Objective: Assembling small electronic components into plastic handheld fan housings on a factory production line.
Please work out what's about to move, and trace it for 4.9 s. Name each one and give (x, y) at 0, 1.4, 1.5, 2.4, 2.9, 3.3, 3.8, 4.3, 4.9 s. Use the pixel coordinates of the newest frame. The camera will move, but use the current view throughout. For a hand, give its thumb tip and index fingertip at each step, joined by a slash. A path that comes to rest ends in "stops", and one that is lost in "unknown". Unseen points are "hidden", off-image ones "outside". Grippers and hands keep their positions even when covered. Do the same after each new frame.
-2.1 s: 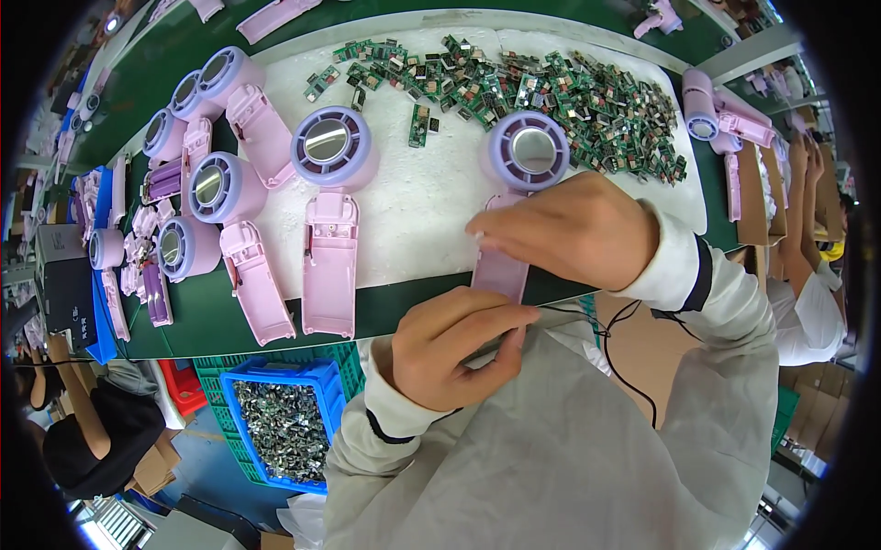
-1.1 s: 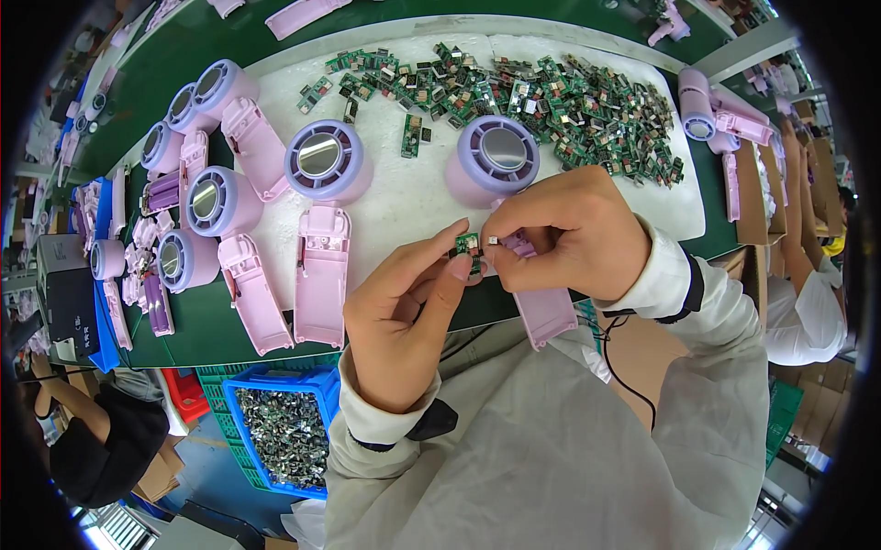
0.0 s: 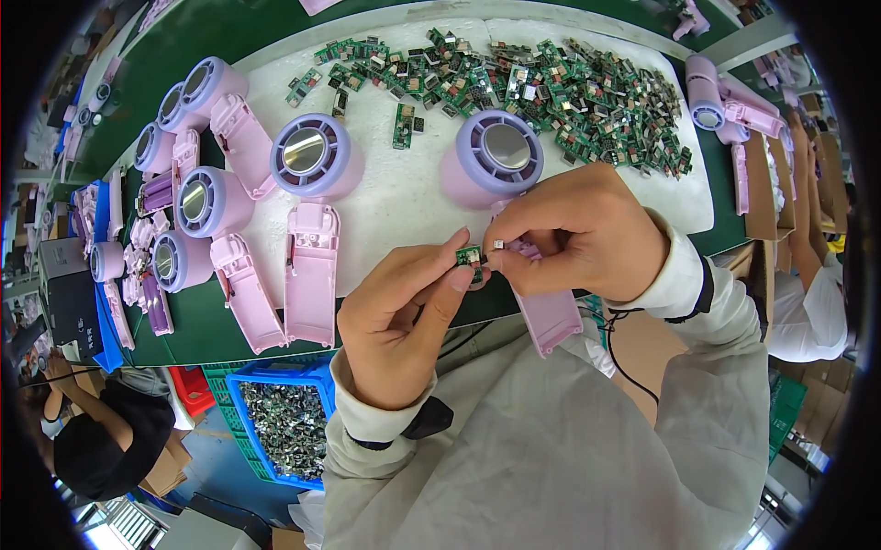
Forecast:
pink handheld fan housing: (516, 220) (504, 215) (502, 217) (506, 208) (508, 210) (501, 218) (580, 21) outside outside
pink handheld fan housing: (319, 4) (319, 4) (319, 4) (319, 4) (319, 4) (319, 4) (319, 4) (319, 4) outside
small green circuit board: (469, 261) (451, 240) (449, 243) (469, 235) (464, 240) (476, 247) outside hidden hidden
small green circuit board: (403, 126) (403, 126) (403, 126) (403, 126) (403, 126) (403, 126) (403, 126) (431, 172) hidden
left hand: (459, 285)/(462, 236) (452, 267)/(442, 223) (452, 265)/(440, 223) (454, 262)/(450, 218) (455, 268)/(448, 223) (464, 268)/(456, 225) (499, 212)/(441, 116) (460, 203)/(452, 160) (446, 254)/(447, 214)
right hand: (509, 264)/(500, 251) (496, 247)/(485, 221) (494, 242)/(483, 214) (509, 224)/(500, 214) (505, 222)/(492, 215) (500, 264)/(487, 237) outside/(543, 3) outside outside

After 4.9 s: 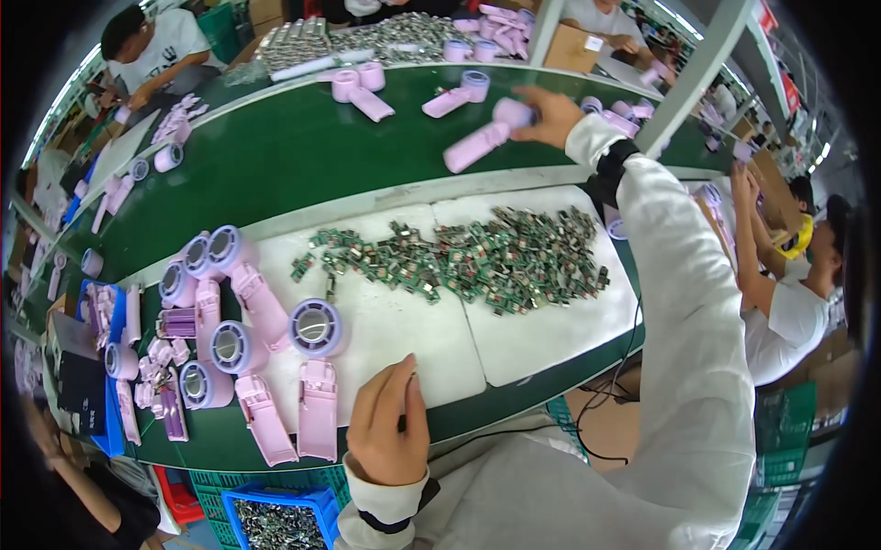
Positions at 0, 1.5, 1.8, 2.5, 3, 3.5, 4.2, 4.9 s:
pink handheld fan housing: (496, 132) (445, 355) (443, 361) (440, 364) (436, 369) stops
left hand: (415, 389)/(412, 361) (458, 447)/(459, 435) (459, 454)/(462, 443) (413, 421)/(389, 398) (415, 416)/(391, 390) (405, 423)/(382, 395) (414, 421)/(388, 398) (413, 421)/(391, 405)
right hand: (512, 137)/(510, 93) (467, 392)/(412, 390) (444, 398)/(423, 388) (433, 401)/(417, 391) (439, 405)/(422, 397) (435, 401)/(419, 396) (442, 406)/(414, 396) (437, 407)/(411, 397)

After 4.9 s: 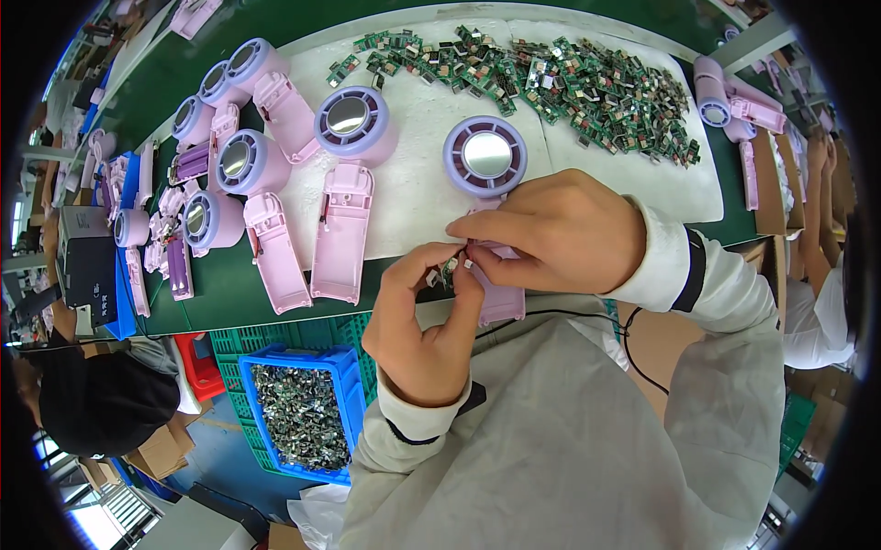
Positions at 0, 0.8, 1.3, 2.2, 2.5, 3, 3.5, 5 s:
pink handheld fan housing: (490, 209) (506, 214) (513, 212) (516, 193) (516, 195) (520, 197) (520, 195) outside
small green circuit board: (443, 272) (461, 244) (475, 230) (483, 215) (487, 216) (499, 222) (500, 232) outside
left hand: (462, 267)/(438, 240) (461, 265)/(446, 214) (469, 249)/(460, 207) (472, 233)/(459, 193) (474, 236)/(462, 194) (478, 239)/(472, 201) (475, 250)/(477, 209) (527, 204)/(509, 156)
right hand: (494, 253)/(465, 233) (502, 246)/(491, 233) (504, 237)/(494, 222) (518, 220)/(501, 201) (516, 214)/(506, 197) (532, 212)/(518, 198) (529, 222)/(517, 211) outside

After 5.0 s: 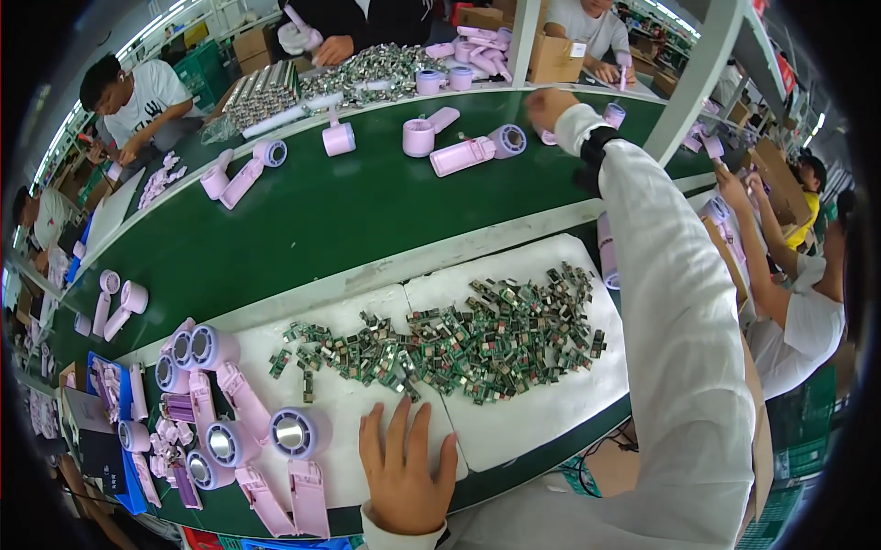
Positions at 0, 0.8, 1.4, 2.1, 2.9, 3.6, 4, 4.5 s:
pink handheld fan housing: (551, 135) (542, 119) (451, 406) (429, 428) (419, 445) (429, 458) stops
small green circuit board: hidden hidden (390, 452) (406, 468) (423, 512) (390, 480) (396, 484) (408, 493)
left hand: (448, 442)/(426, 411) (441, 436)/(421, 408) (410, 457)/(404, 445) (401, 472)/(387, 464) (431, 515)/(423, 499) (391, 493)/(378, 466) (395, 493)/(386, 468) (402, 505)/(399, 485)
right hand: (526, 113)/(526, 107) (556, 134)/(547, 99) (483, 418)/(411, 379) (443, 441)/(400, 397) (419, 470)/(402, 462) (418, 479)/(412, 477) (422, 484)/(414, 482) (431, 486)/(424, 477)

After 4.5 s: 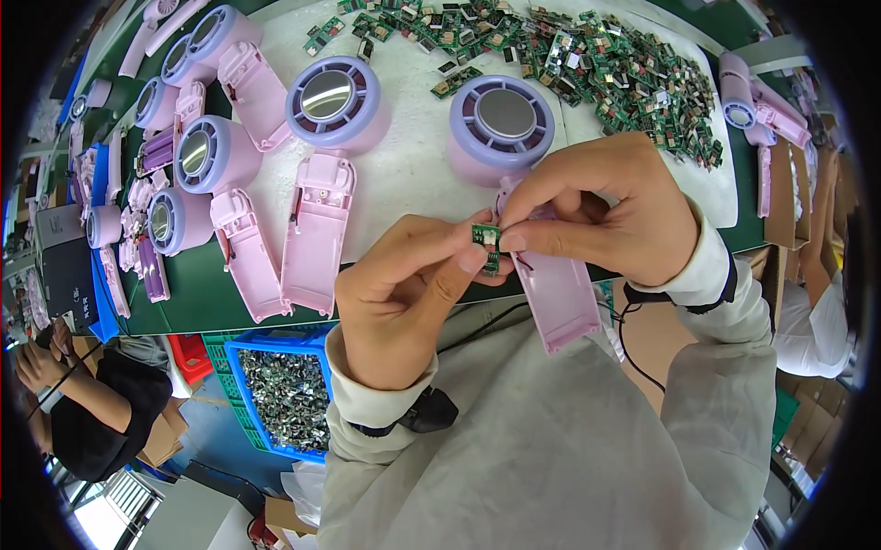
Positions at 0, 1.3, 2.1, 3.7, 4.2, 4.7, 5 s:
pink handheld fan housing: (523, 199) (539, 191) (532, 196) outside hidden hidden hidden
small green circuit board: (486, 246) (467, 226) (451, 226) outside hidden hidden hidden
left hand: (470, 269)/(480, 226) (448, 239)/(442, 202) (436, 240)/(431, 204) (499, 162)/(468, 85) (495, 184)/(481, 123) (508, 184)/(492, 130) (516, 176)/(504, 116)
right hand: (522, 241)/(518, 223) (503, 246)/(490, 213) (506, 234)/(510, 214) outside outside outside (692, 4)/(718, 7)

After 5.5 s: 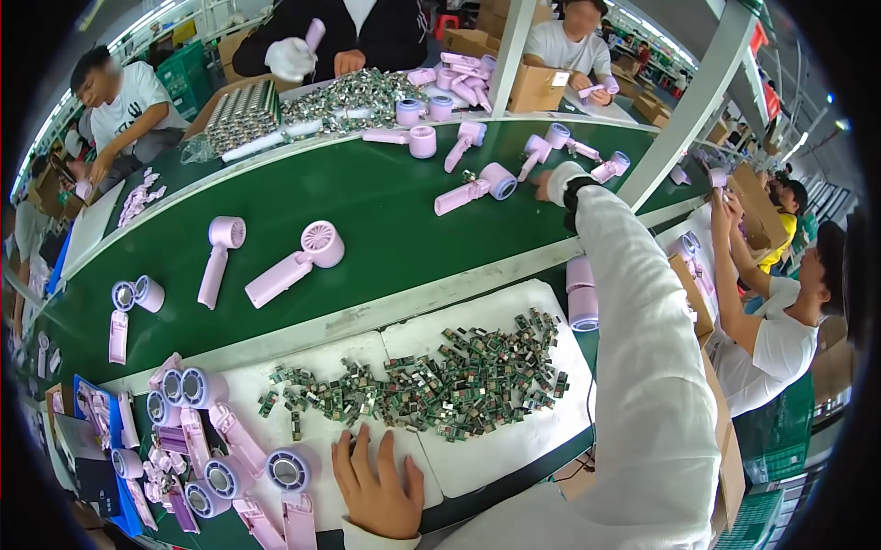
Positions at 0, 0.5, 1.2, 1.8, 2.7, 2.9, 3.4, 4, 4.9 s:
pink handheld fan housing: (465, 143) (483, 141) (505, 164) (432, 453) (413, 479) (401, 479) (401, 482) (403, 480) (379, 489)
small green circuit board: hidden hidden (363, 449) (373, 506) (397, 527) (381, 532) (362, 520) (364, 515) (347, 524)
left hand: (402, 466)/(386, 440) (414, 460)/(396, 436) (380, 457)/(371, 435) (364, 518)/(358, 506) (400, 544)/(395, 533) (395, 539)/(373, 524) (375, 521)/(352, 509) (379, 518)/(358, 504) (355, 522)/(335, 516)
right hand: (538, 193)/(540, 189) (482, 152)/(476, 147) (549, 150)/(544, 154) (472, 484)/(472, 486) (421, 514)/(396, 515) (395, 513)/(386, 509) (392, 510)/(382, 504) (401, 509)/(379, 504) (381, 515)/(378, 508)

